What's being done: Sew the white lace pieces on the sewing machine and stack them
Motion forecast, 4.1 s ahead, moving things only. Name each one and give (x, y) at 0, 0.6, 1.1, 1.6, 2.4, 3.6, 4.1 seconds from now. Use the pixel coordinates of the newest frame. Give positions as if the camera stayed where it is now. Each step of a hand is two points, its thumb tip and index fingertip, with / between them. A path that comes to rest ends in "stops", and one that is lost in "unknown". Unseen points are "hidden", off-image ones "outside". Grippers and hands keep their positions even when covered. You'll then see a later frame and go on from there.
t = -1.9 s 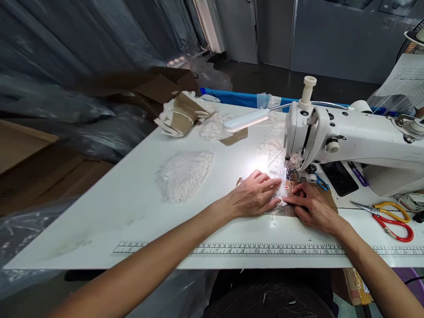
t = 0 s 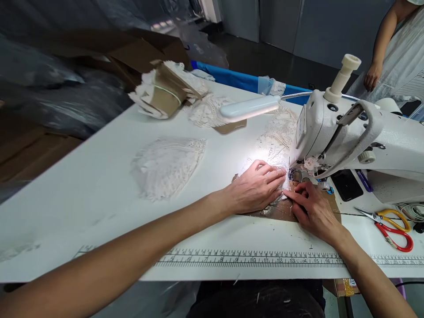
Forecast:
right hand: (295, 202)/(281, 193) (295, 202)/(282, 193) (296, 202)/(282, 193) (298, 196)/(288, 186) (294, 201)/(282, 193) stops

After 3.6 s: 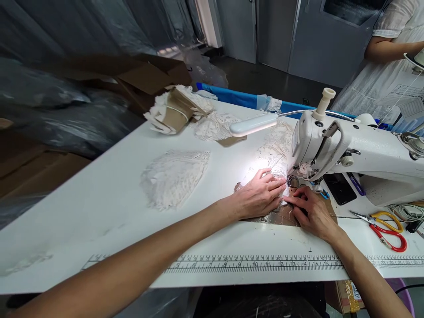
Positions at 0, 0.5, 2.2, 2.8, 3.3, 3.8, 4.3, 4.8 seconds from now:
right hand: (294, 206)/(281, 199) (294, 206)/(282, 200) (298, 200)/(291, 194) (290, 204)/(283, 197) (291, 205)/(282, 198) (292, 204)/(284, 199) (302, 193)/(294, 194) (293, 202)/(285, 195)

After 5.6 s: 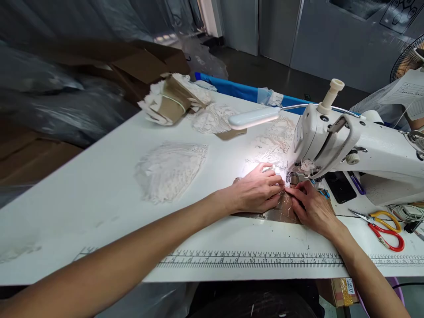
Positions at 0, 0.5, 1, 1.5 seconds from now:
left hand: (280, 193)/(278, 195) (281, 192)/(279, 189) (281, 191)/(282, 186) (281, 192)/(284, 184)
right hand: (293, 199)/(284, 189) (292, 199)/(286, 185) (303, 176)/(303, 189) (306, 186)/(308, 186)

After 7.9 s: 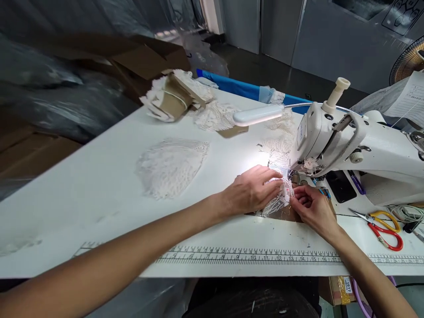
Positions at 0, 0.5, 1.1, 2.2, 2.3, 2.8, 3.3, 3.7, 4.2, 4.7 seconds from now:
white lace piece: (273, 190) (268, 186) (270, 186) (270, 184) (270, 183) (271, 181) (271, 181) (273, 181) (273, 176) (274, 174)
left hand: (282, 190)/(283, 185) (283, 197)/(281, 200) (283, 195)/(281, 200) (282, 198)/(284, 200) (282, 198)/(283, 201) (282, 196)/(283, 192) (283, 197)/(280, 192) (281, 195)/(283, 187) (283, 188)/(284, 185) (283, 188)/(286, 185)
right hand: (291, 198)/(290, 195) (293, 190)/(288, 188) (288, 196)/(280, 188) (293, 206)/(280, 202) (292, 206)/(280, 201) (291, 206)/(281, 202) (292, 206)/(281, 202) (291, 206)/(281, 199) (293, 204)/(282, 195) (293, 201)/(282, 195)

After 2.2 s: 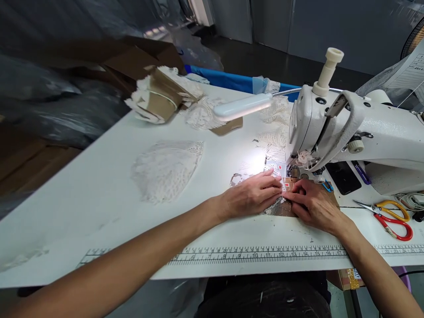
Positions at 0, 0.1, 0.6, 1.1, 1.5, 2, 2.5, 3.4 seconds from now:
white lace piece: (268, 179) (268, 179) (268, 177) (269, 176) (271, 176) (271, 171) (272, 169) (271, 167)
left hand: (281, 193)/(283, 196) (280, 194)/(282, 196) (281, 192)/(282, 187) (281, 192)/(279, 188) (280, 191)/(282, 182) (282, 183)/(283, 180) (281, 184)/(286, 180) (283, 184)/(280, 187)
right hand: (293, 201)/(279, 198) (293, 201)/(280, 196) (292, 201)/(281, 197) (293, 200)/(281, 197) (292, 201)/(281, 194) (294, 198)/(282, 190) stops

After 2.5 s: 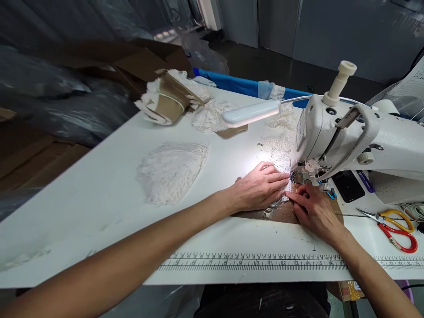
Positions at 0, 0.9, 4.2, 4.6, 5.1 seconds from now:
left hand: (285, 189)/(289, 185) (287, 190)/(283, 193) (278, 167)/(279, 169) (283, 176)/(281, 175) (290, 184)/(291, 186)
right hand: (297, 202)/(285, 196) (297, 201)/(286, 194) (399, 253)/(371, 242) (318, 201)/(310, 205) (301, 189)/(299, 190)

